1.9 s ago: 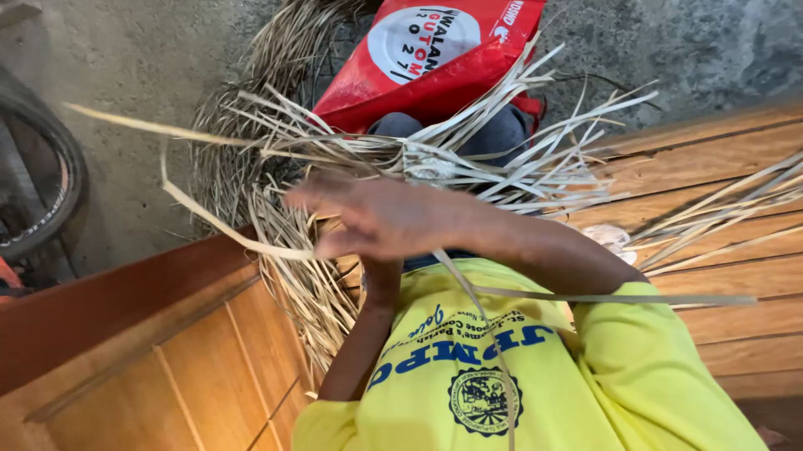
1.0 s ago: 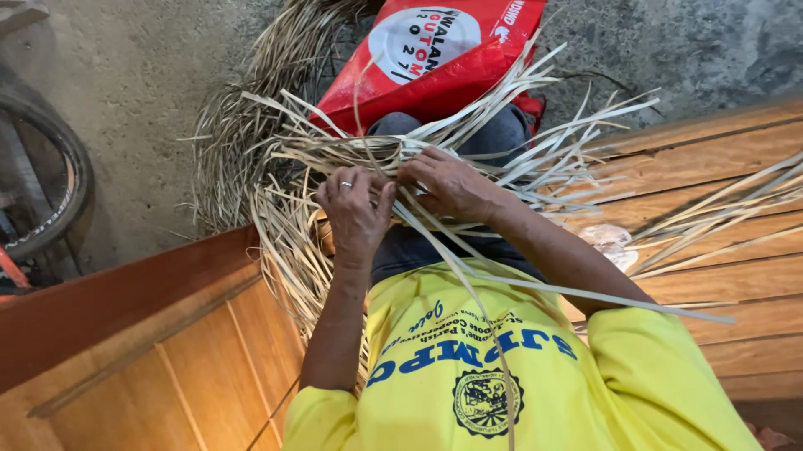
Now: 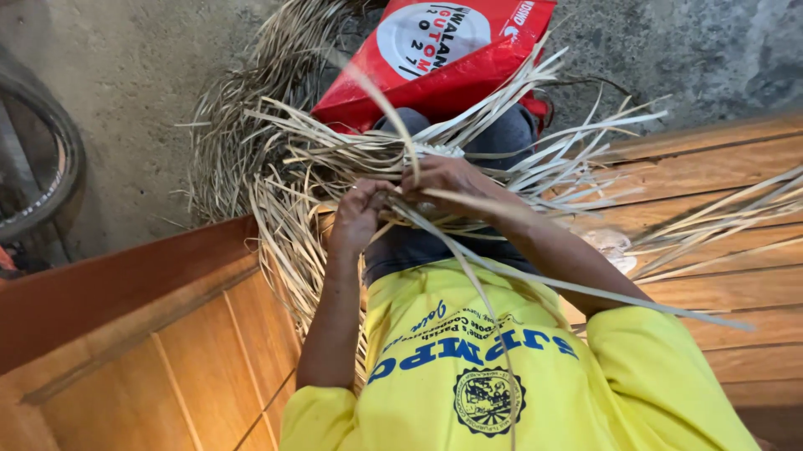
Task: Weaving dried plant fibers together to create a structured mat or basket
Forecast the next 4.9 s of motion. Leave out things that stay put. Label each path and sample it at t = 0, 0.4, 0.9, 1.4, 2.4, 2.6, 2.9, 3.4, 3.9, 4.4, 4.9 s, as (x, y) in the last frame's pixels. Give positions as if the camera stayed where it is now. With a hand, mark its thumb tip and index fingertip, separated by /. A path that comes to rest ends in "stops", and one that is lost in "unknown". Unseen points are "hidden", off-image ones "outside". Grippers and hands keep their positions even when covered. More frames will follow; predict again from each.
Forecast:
left hand: (386, 198)/(396, 191) (402, 194)/(398, 191) (403, 208)/(397, 188) (397, 191)/(397, 191) (399, 207)/(392, 213) (434, 229)/(420, 224) (400, 178)/(385, 178) (391, 194)/(391, 192) (388, 195)/(389, 182) (393, 191)/(393, 185) (396, 192)/(392, 192)
right hand: (407, 201)/(404, 194) (417, 208)/(405, 199) (396, 190)/(389, 182) (410, 208)/(408, 195) (327, 244)/(274, 199) (390, 168)/(386, 159) (420, 194)/(406, 168) (400, 185)/(397, 177) (409, 203)/(398, 198) (393, 189)/(385, 186) (395, 177)/(408, 174)

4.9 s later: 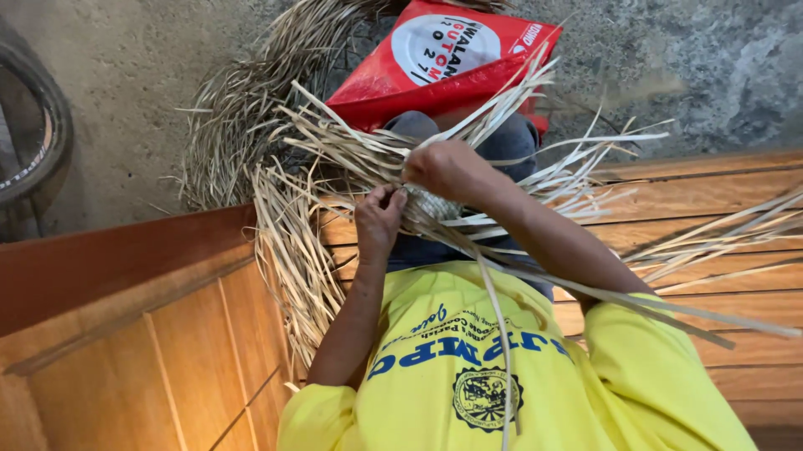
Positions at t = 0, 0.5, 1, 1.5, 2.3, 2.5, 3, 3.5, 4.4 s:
partly woven dried-leaf piece with long loose strands: (429, 195) (429, 194) (431, 197) (437, 197) (435, 198) (435, 202) (433, 191) (429, 186) (427, 179)
left hand: (405, 192)/(400, 191) (406, 190)/(403, 190) (413, 186)/(404, 177) (424, 221)/(404, 221) (390, 200)/(393, 198) (398, 192)/(404, 189) (401, 188)/(404, 190) (405, 189)/(408, 185) (399, 186)/(396, 180)
right hand: (407, 177)/(420, 176) (416, 187)/(412, 178) (407, 187)/(405, 186) (397, 165)/(383, 149) (402, 183)/(391, 176) (413, 192)/(406, 192) (430, 223)/(412, 202) (419, 191)/(405, 189) (421, 190)/(430, 189)

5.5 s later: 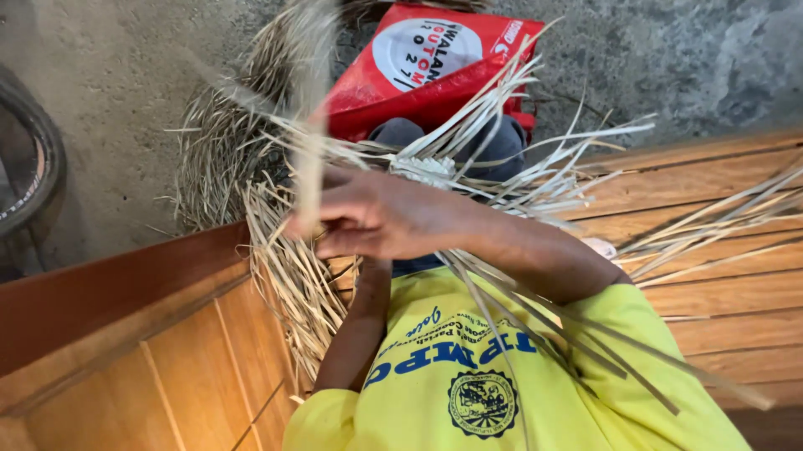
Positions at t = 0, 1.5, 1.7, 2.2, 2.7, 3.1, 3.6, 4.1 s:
partly woven dried-leaf piece with long loose strands: (420, 180) (414, 197) stops
left hand: (366, 191)/(356, 170) (377, 195)/(383, 188) (373, 185)/(376, 178) (377, 184)/(384, 176) (386, 185)/(379, 180) (382, 181)/(377, 179) (385, 182)/(376, 179) (381, 183)/(382, 189)
right hand: (320, 248)/(278, 234) (382, 184)/(382, 183) (395, 191)/(390, 187) (382, 179)/(376, 181) (361, 175)/(355, 167) (402, 250)/(415, 242) (385, 176)/(385, 173) (386, 174)/(385, 173)

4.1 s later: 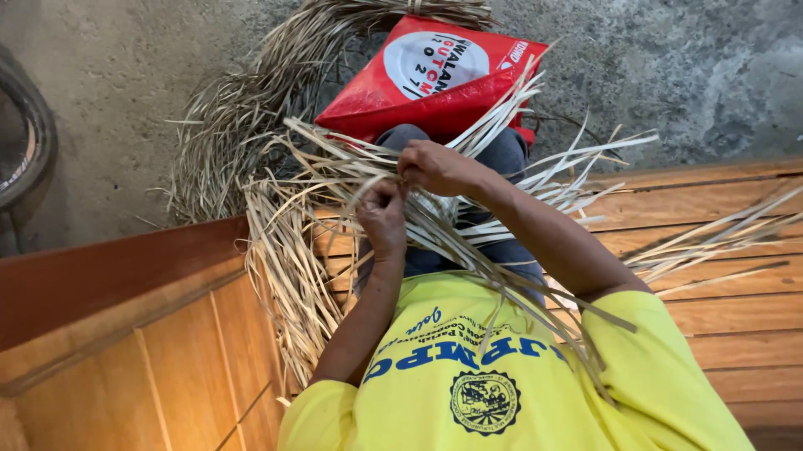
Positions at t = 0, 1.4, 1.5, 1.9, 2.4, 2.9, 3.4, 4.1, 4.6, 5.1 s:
partly woven dried-leaf piece with long loose strands: (429, 198) (428, 196) (429, 195) (432, 197) (429, 198) (430, 199) (428, 199) (442, 197) (459, 212) (430, 213)
left hand: (399, 184)/(400, 190) (398, 187)/(400, 186) (399, 186)/(401, 186) (398, 192)/(399, 185) (397, 181)/(402, 181) (402, 200)/(397, 195) (408, 185)/(405, 189) (441, 178)/(421, 144) (435, 215)/(448, 204) (381, 216)/(393, 198)
right hand: (405, 175)/(404, 174) (419, 179)/(398, 165) (412, 183)/(395, 168) (400, 186)/(386, 183) (423, 191)/(404, 185) (395, 179)/(388, 178) (404, 182)/(422, 164) (426, 266)/(438, 234) (444, 177)/(460, 143) (468, 265)/(475, 189)

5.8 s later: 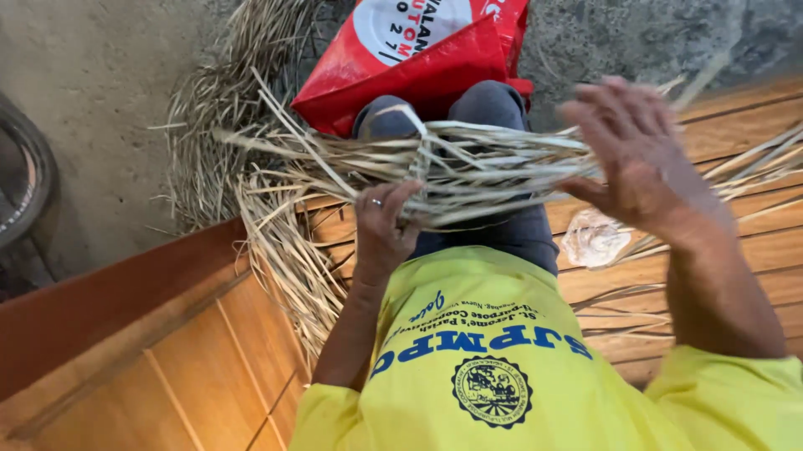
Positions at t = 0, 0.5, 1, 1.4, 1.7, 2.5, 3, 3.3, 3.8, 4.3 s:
partly woven dried-leaf piece with long loose strands: (424, 170) (407, 161) (403, 157) (406, 153) (402, 156) (398, 172) (396, 154) (395, 154) (410, 154) (414, 162)
left hand: (426, 212)/(419, 184) (360, 193)/(368, 185) (390, 188)/(380, 175) (379, 186)/(377, 180) (371, 197)/(375, 192) (368, 198)/(368, 198) (348, 183)/(354, 187) (354, 181)/(358, 184) (379, 191)/(378, 196) (386, 198)/(386, 193)
right hand: (560, 185)/(563, 111) (421, 201)/(408, 191) (410, 199)/(405, 192) (401, 199)/(395, 184) (390, 202)/(402, 199) (419, 60)/(369, 95) (375, 212)/(355, 206) (379, 214)/(378, 202) (405, 197)/(399, 192) (730, 127)/(759, 135)

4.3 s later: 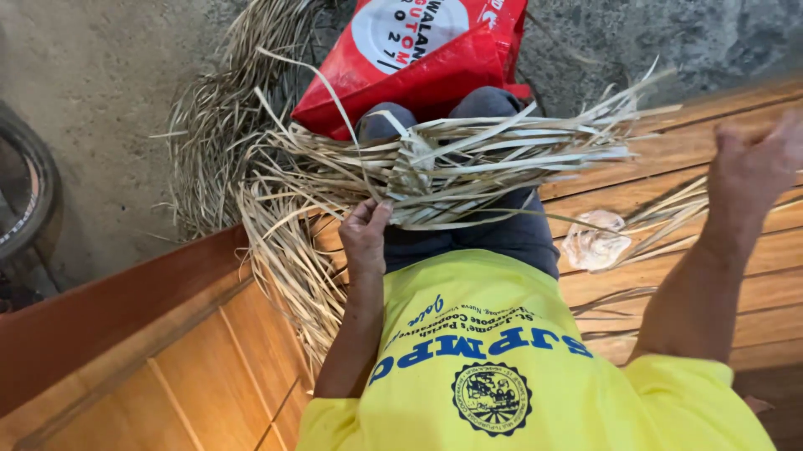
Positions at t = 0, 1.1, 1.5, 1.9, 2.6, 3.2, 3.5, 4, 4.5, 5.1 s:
left hand: (384, 207)/(385, 202) (394, 204)/(384, 204) (385, 213)/(374, 223) (382, 196)/(366, 189) (380, 206)/(382, 202) (379, 208)/(376, 207) (372, 215)/(376, 217) (379, 214)/(383, 215) (377, 205)/(385, 205) (382, 206)/(383, 201)
right hand: (730, 127)/(760, 134) (290, 281)/(258, 276) (405, 205)/(427, 206) (399, 207)/(419, 208) (391, 204)/(393, 187) (393, 204)/(402, 179) (375, 203)/(380, 200) (378, 203)/(382, 204) (390, 212)/(389, 212) (386, 203)/(397, 196)

